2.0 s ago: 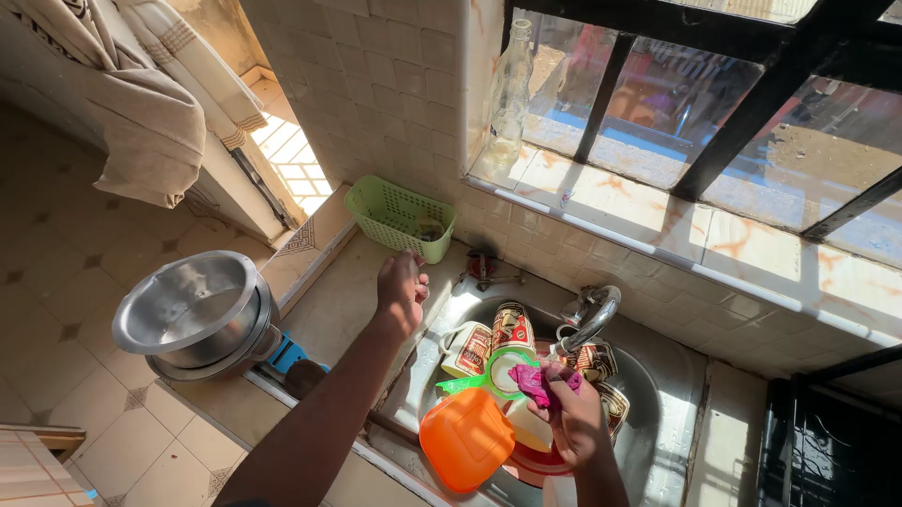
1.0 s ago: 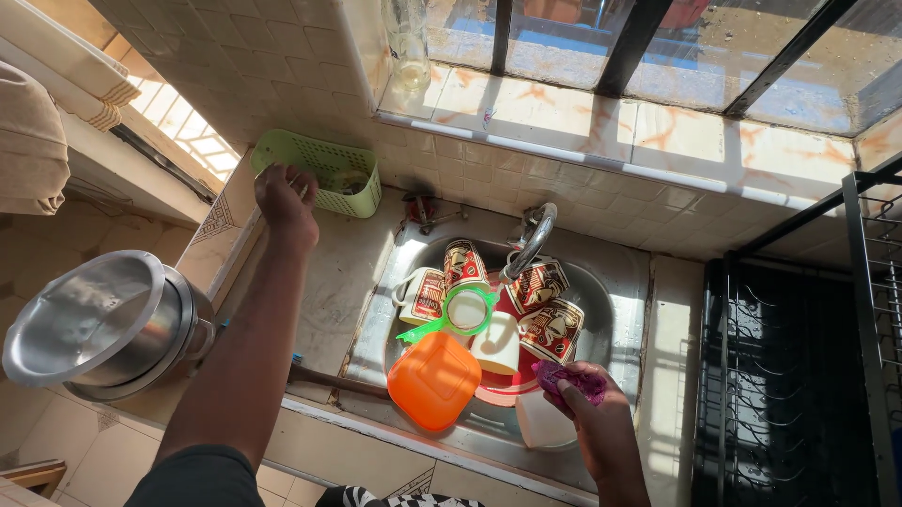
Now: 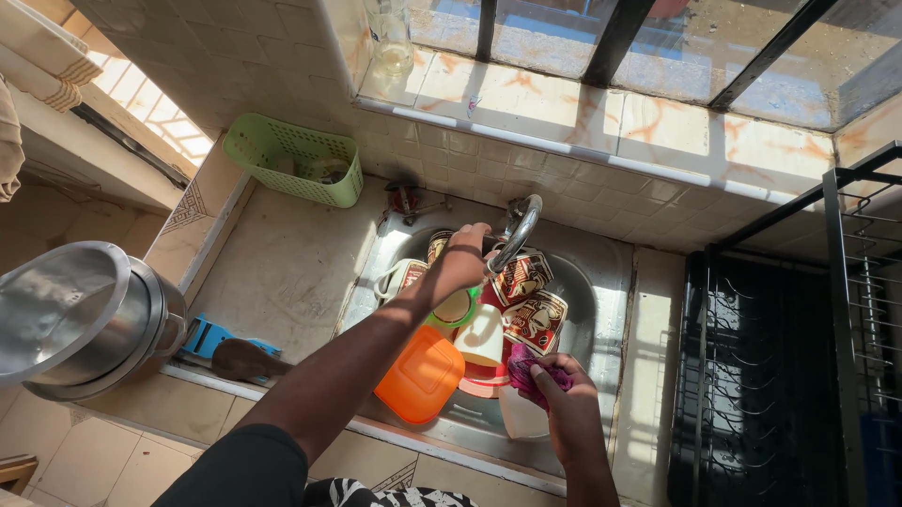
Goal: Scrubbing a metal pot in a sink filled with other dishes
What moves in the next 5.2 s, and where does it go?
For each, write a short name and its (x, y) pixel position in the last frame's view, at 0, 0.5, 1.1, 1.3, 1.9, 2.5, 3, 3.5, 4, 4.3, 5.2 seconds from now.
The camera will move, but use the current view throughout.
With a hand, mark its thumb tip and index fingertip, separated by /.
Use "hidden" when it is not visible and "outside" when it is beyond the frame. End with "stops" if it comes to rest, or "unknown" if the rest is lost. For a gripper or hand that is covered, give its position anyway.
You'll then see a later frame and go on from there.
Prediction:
purple scrubbing cloth: (533, 375) (529, 366) (532, 377) (529, 383) (509, 433) (545, 441) (538, 439) (559, 455) (544, 446) (532, 431) (521, 398)
orange plastic container: (421, 375) (421, 375) (421, 375) (421, 375) (426, 371) (412, 371) (423, 395) stops
left hand: (486, 262)/(490, 231) (517, 237)/(496, 238) (457, 295)/(448, 265) (450, 336)/(433, 281) (447, 419)/(430, 334) (422, 405)/(395, 332) (438, 349)/(423, 308) (452, 326)/(461, 301) (442, 331)/(457, 302) (360, 352)/(357, 328) (4, 371)/outside
right hand: (536, 369)/(539, 369) (534, 364)/(535, 360) (539, 373)/(541, 369) (536, 377)/(537, 374) (518, 427)/(518, 422) (556, 436)/(561, 427) (549, 434)/(553, 425) (572, 449)/(575, 439) (556, 440)/(559, 430) (548, 420)/(547, 415) (534, 388)/(536, 386)

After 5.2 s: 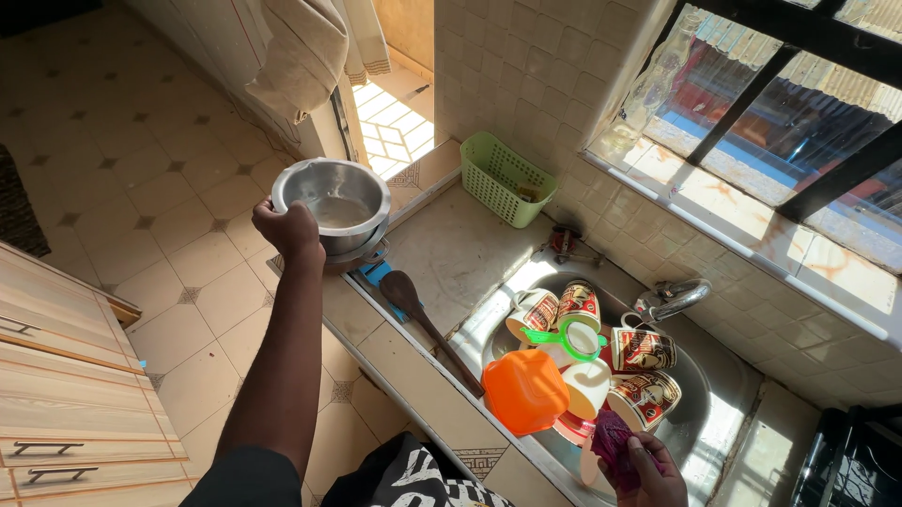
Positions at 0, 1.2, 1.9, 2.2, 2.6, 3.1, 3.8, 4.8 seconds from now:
purple scrubbing cloth: (616, 444) (632, 471) (522, 377) (496, 359) (462, 337) hidden hidden hidden
rimmed metal pot without handles: (333, 201) (609, 344) (529, 347) (461, 343) (454, 329) (459, 336) (463, 329) (453, 345)
left hand: (295, 215)/(280, 201) (565, 356)/(607, 368) (478, 367)/(531, 342) (420, 350)/(466, 329) (412, 321)/(459, 301) (425, 314)/(470, 299) (425, 312)/(470, 299) (420, 349)/(460, 322)
right hand: (634, 439)/(633, 440) (641, 473)/(656, 486) (493, 420)/(492, 388) (406, 424)/(399, 390) (452, 382)/(450, 369) (393, 388)/(398, 344) (404, 401)/(405, 349) (394, 412)/(397, 387)

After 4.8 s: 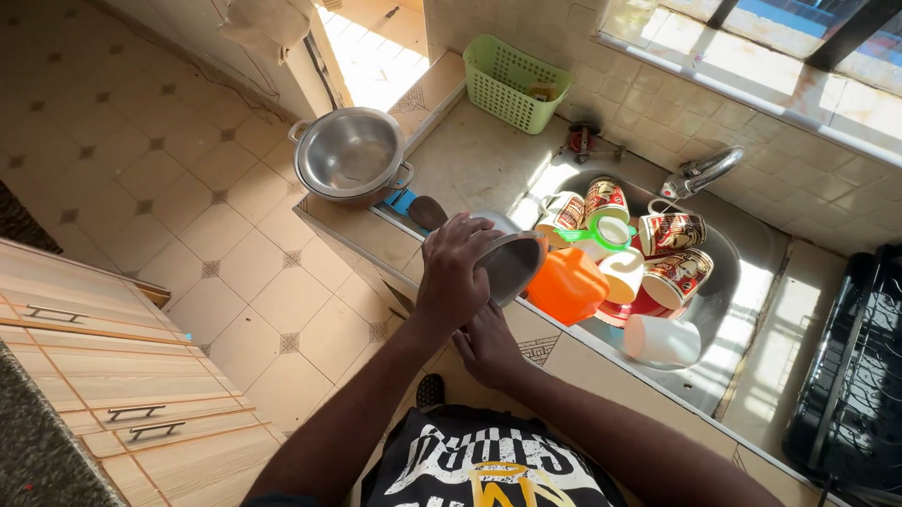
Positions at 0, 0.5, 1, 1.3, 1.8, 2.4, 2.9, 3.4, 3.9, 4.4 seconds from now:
purple scrubbing cloth: hidden (509, 247) (512, 244) (514, 242) (517, 244) (521, 247) (514, 250) (506, 253) (490, 279) hidden
left hand: (469, 267)/(503, 235) (470, 246)/(503, 230) (483, 256)/(506, 235) (476, 247)/(512, 225) (480, 243)/(512, 222) (485, 231)/(520, 210) (487, 232)/(526, 212) (459, 262)/(494, 223) (454, 266)/(493, 229) (454, 271)/(490, 234)
right hand: (451, 330)/(447, 309) (478, 297)/(487, 276) (461, 323)/(449, 309) (496, 285)/(506, 272) (464, 310)/(456, 297) (499, 288)/(512, 281) (463, 294)/(461, 294) (484, 285)/(499, 283) (469, 300)/(476, 296) (458, 291)/(462, 294)

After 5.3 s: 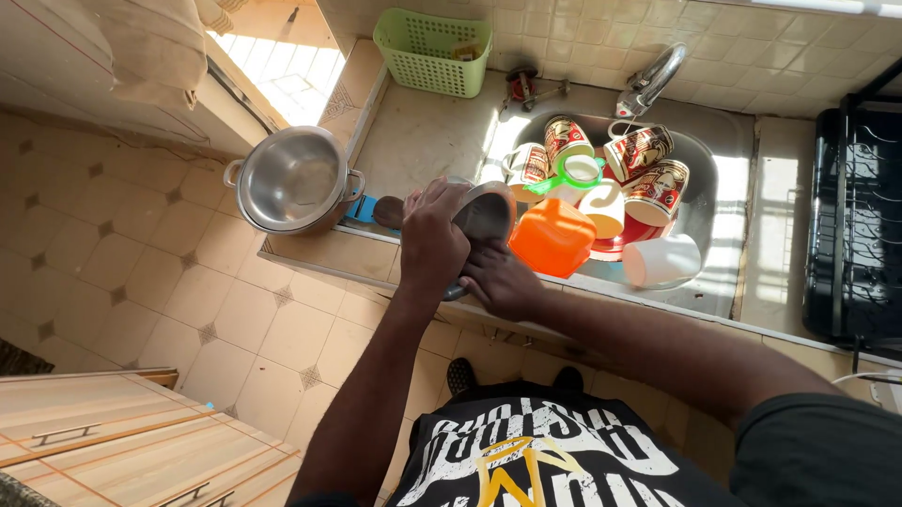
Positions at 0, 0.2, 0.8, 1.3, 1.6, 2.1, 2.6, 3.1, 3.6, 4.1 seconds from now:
right hand: (456, 280)/(465, 278) (444, 281)/(440, 306) (475, 263)/(490, 261) (449, 289)/(450, 290) (492, 234)/(480, 227) (452, 286)/(441, 296) (468, 265)/(475, 257) (446, 289)/(422, 296) (475, 242)/(471, 227) (441, 283)/(441, 301)

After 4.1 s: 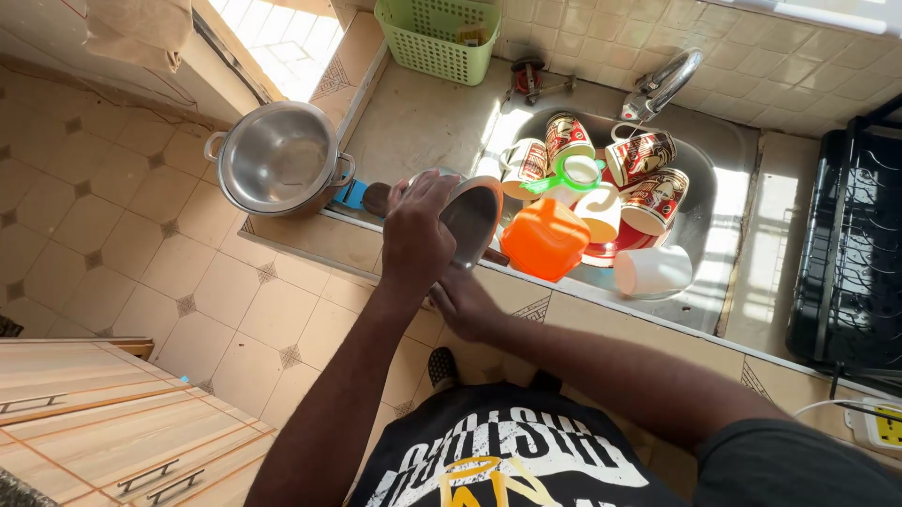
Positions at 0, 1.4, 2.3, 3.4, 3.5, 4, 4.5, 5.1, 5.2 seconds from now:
rimmed metal pot without handles: (458, 221) (436, 233) (447, 225) (443, 229) (442, 236) (445, 232) stops
left hand: (429, 212)/(460, 182) (418, 210)/(450, 178) (415, 207)/(450, 178) (416, 219)/(443, 183) (421, 221)/(452, 192) (414, 228)/(454, 189) (414, 225)/(449, 192) (412, 227)/(445, 194) (406, 230)/(441, 196)
right hand: (428, 280)/(427, 298) (441, 261)/(458, 252) (431, 270)/(440, 270) (420, 279)/(417, 297) (406, 285)/(412, 298) (452, 258)/(467, 258) (419, 284)/(425, 299) (424, 266)/(423, 261) (413, 277)/(386, 279)

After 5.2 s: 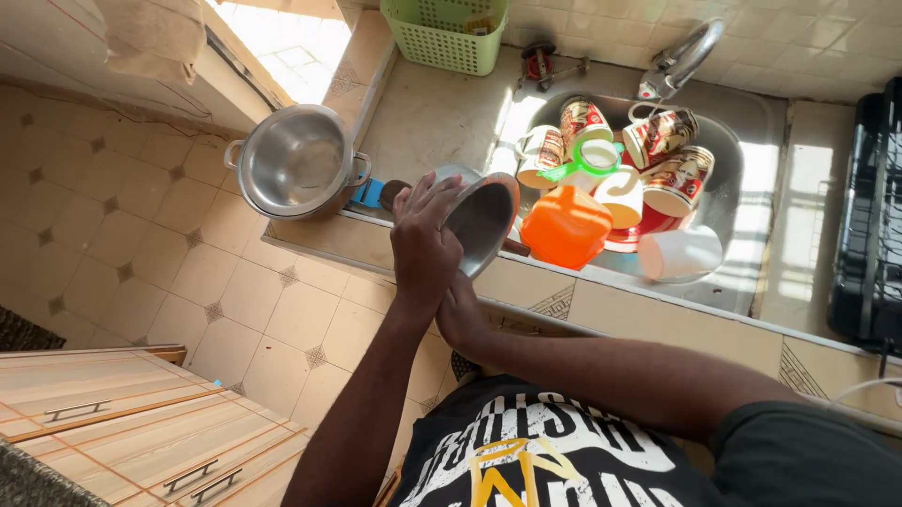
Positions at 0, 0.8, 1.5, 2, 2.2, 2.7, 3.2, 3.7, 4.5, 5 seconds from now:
purple scrubbing cloth: hidden hidden (488, 213) (483, 221) (481, 224) (475, 231) hidden hidden hidden hidden
rimmed metal pot without handles: (471, 221) (470, 218) (463, 231) (476, 214) (476, 213) (469, 220) (467, 222) (467, 219) (458, 227) (456, 246)
left hand: (433, 227)/(466, 190) (432, 238)/(461, 197) (436, 210)/(474, 178) (439, 212)/(463, 172) (434, 213)/(463, 172) (430, 227)/(460, 182) (430, 223)/(461, 186) (429, 225)/(457, 191) (426, 237)/(454, 207) (446, 229)/(481, 199)
right hand: (440, 274)/(414, 277) (448, 275)/(455, 282) (476, 250)/(482, 251) (440, 260)/(433, 289) (448, 264)/(454, 283) (467, 261)/(462, 245) (452, 282)/(456, 283) (446, 273)/(444, 275) (449, 277)/(464, 278) (439, 300)/(447, 294)

